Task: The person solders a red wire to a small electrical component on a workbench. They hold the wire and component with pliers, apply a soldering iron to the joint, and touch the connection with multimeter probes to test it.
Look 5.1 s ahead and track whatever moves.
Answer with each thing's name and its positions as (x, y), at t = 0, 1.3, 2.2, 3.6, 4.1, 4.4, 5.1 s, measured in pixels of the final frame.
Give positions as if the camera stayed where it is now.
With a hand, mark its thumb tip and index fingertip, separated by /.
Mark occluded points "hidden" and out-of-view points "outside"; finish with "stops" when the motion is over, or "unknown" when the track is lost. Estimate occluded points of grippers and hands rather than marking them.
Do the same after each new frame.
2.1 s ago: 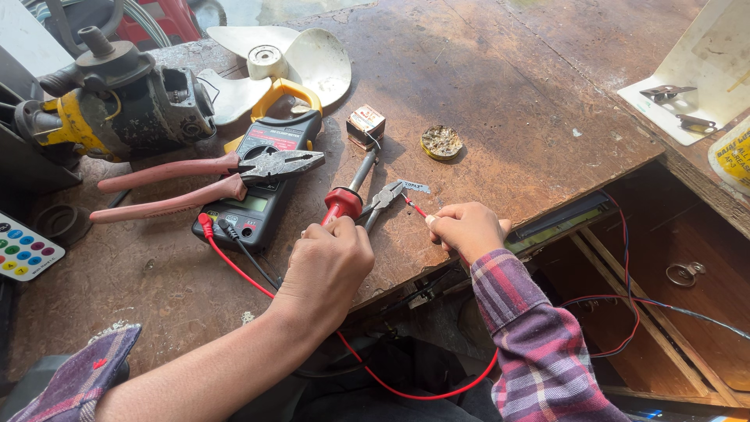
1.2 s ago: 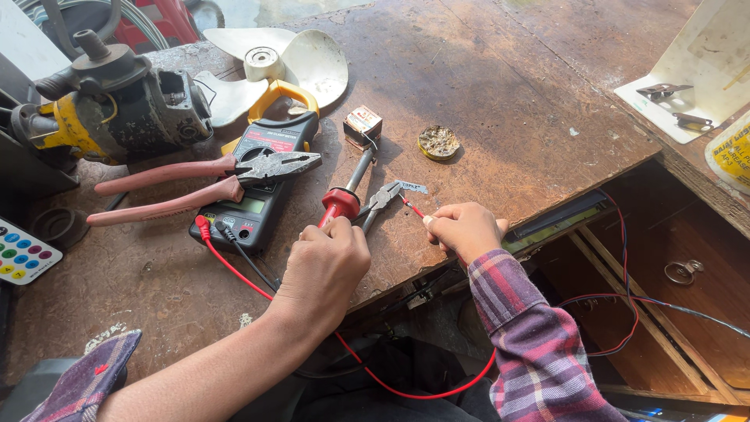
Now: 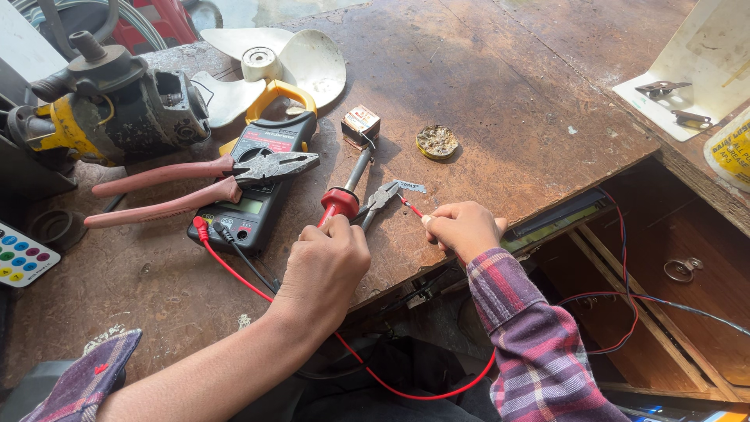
red-handled soldering iron: (339, 205) (340, 205) (340, 205) (312, 234) (323, 257) (322, 256) (313, 212)
left hand: (325, 261)/(330, 247) (324, 261)/(329, 247) (327, 261)/(331, 249) (285, 286)/(276, 246) (282, 311)/(291, 264) (284, 303)/(287, 278) (292, 260)/(276, 245)

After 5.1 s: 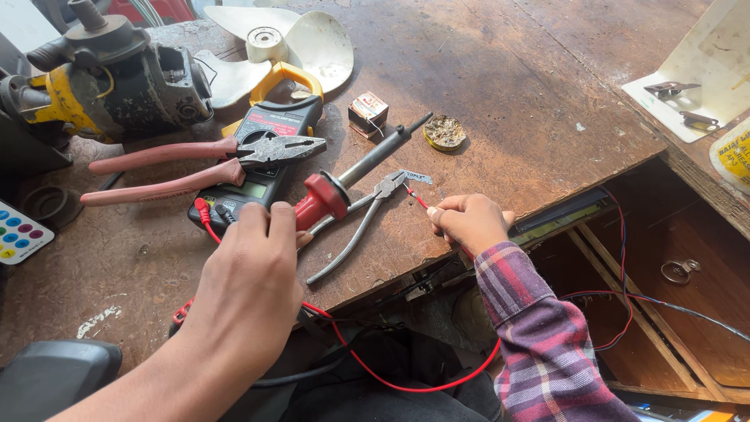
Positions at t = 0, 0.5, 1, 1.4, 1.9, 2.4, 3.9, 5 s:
red-handled soldering iron: (323, 197) (332, 230) (338, 231) (339, 231) (338, 231) (342, 226) (346, 222) (347, 220)
left hand: (300, 245)/(284, 230) (295, 274)/(312, 226) (298, 276)/(323, 233) (301, 277)/(324, 232) (303, 275)/(326, 230) (304, 271)/(329, 222) stops

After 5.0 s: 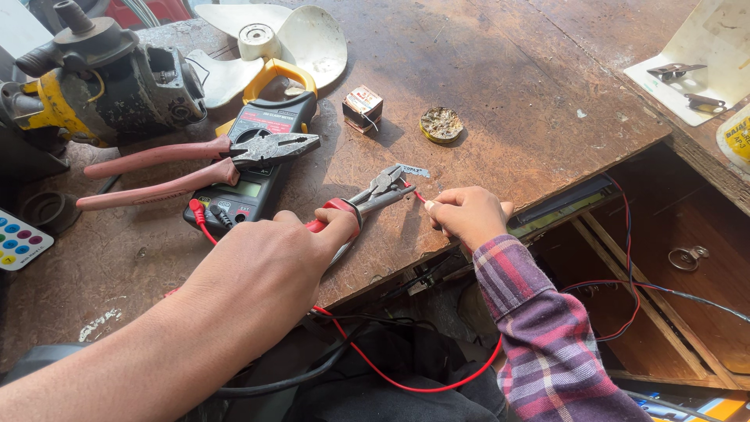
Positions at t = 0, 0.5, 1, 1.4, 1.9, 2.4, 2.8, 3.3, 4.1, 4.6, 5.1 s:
red-handled soldering iron: (341, 216) (335, 217) (336, 223) (337, 225) (336, 224) (338, 217) (335, 215) (329, 216) (326, 195) (327, 184) (349, 167)
left hand: (298, 263)/(326, 216) (292, 267)/(317, 219) (293, 270)/(323, 223) (294, 271)/(321, 224) (295, 270)/(321, 223) (298, 265)/(326, 215) (295, 264)/(318, 214) (293, 263)/(317, 215) (302, 233)/(305, 201) (322, 219)/(319, 199) (334, 202)/(339, 182)

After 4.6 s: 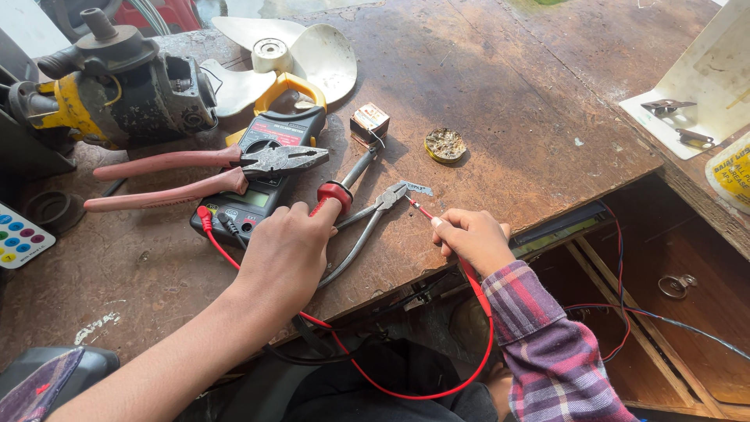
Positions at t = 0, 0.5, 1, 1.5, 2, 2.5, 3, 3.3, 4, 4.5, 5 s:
red-handled soldering iron: (334, 198) (355, 181) (367, 179) stops
red multimeter probe: (449, 238) (450, 239) (448, 238) (449, 239) (449, 239) (451, 239) (457, 243) (455, 242) (445, 195) (449, 148) (460, 158)
left hand: (328, 232)/(326, 213) (340, 215)/(346, 197) (359, 216)/(359, 192) (355, 232)/(357, 194) (344, 286)/(344, 272) (347, 288)/(343, 268) (354, 280)/(350, 268) (430, 320)/(419, 298) (448, 221)/(443, 220) (453, 177)/(446, 174) (449, 201)/(455, 174)
right hand: (435, 221)/(437, 240) (435, 221)/(438, 240) (434, 222)/(436, 241) (434, 222)/(437, 241) (435, 222)/(437, 242) (438, 223)/(439, 240) (448, 224)/(445, 240) (451, 219)/(441, 236) (457, 225)/(439, 221) (440, 255)/(443, 242) (441, 256)/(440, 244)

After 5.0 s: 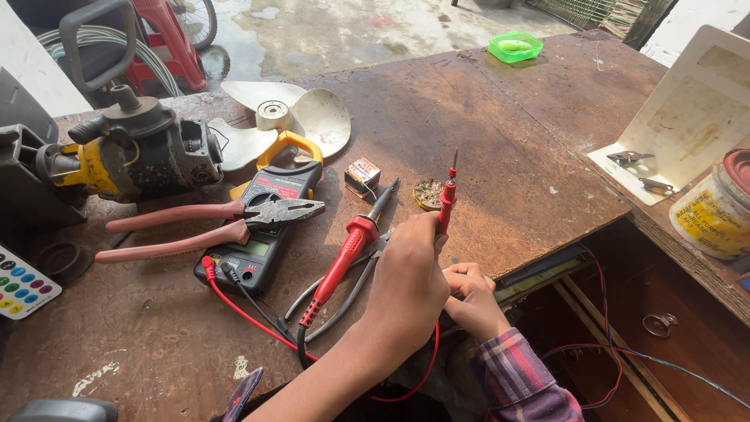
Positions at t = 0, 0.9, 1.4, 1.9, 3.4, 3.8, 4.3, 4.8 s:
red multimeter probe: (445, 211) (465, 244) (467, 259) (463, 263) (462, 222) (404, 256) hidden hidden
left hand: (436, 250)/(441, 226) (446, 284)/(458, 246) (456, 276)/(458, 255) (448, 290)/(457, 261) (448, 252)/(448, 242) (382, 278)/(384, 271) (394, 251)/(397, 253) (405, 243)/(406, 244)
right hand: (433, 298)/(432, 287) (426, 286)/(432, 280) (422, 289)/(434, 272) (432, 277)/(437, 276) (412, 295)/(407, 278) (420, 296)/(417, 307) stops

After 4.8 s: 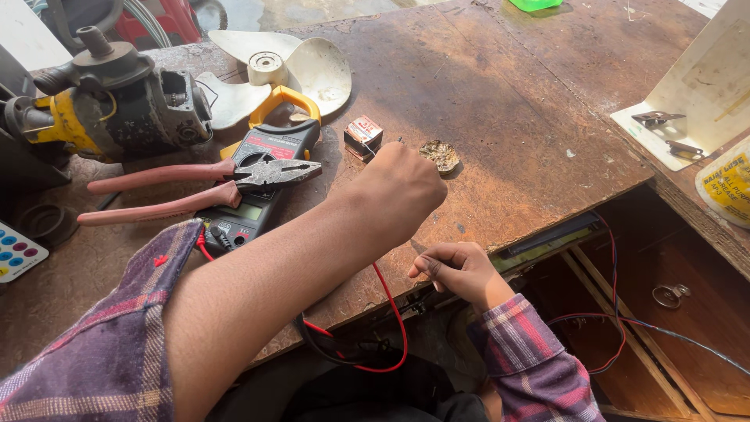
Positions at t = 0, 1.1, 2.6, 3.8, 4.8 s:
red-handled soldering iron: (352, 196) (352, 196) (352, 196) (436, 167) (474, 176)
red multimeter probe: hidden hidden (466, 217) (471, 222) (451, 235)
left hand: (405, 210)/(406, 211) (416, 211)/(408, 214) (450, 260)/(451, 226) (417, 225)/(418, 208) (456, 224)/(450, 217)
right hand: (418, 260)/(415, 271) (421, 260)/(416, 271) (458, 221)/(416, 234) (460, 232)/(433, 251) (445, 240)/(429, 244)

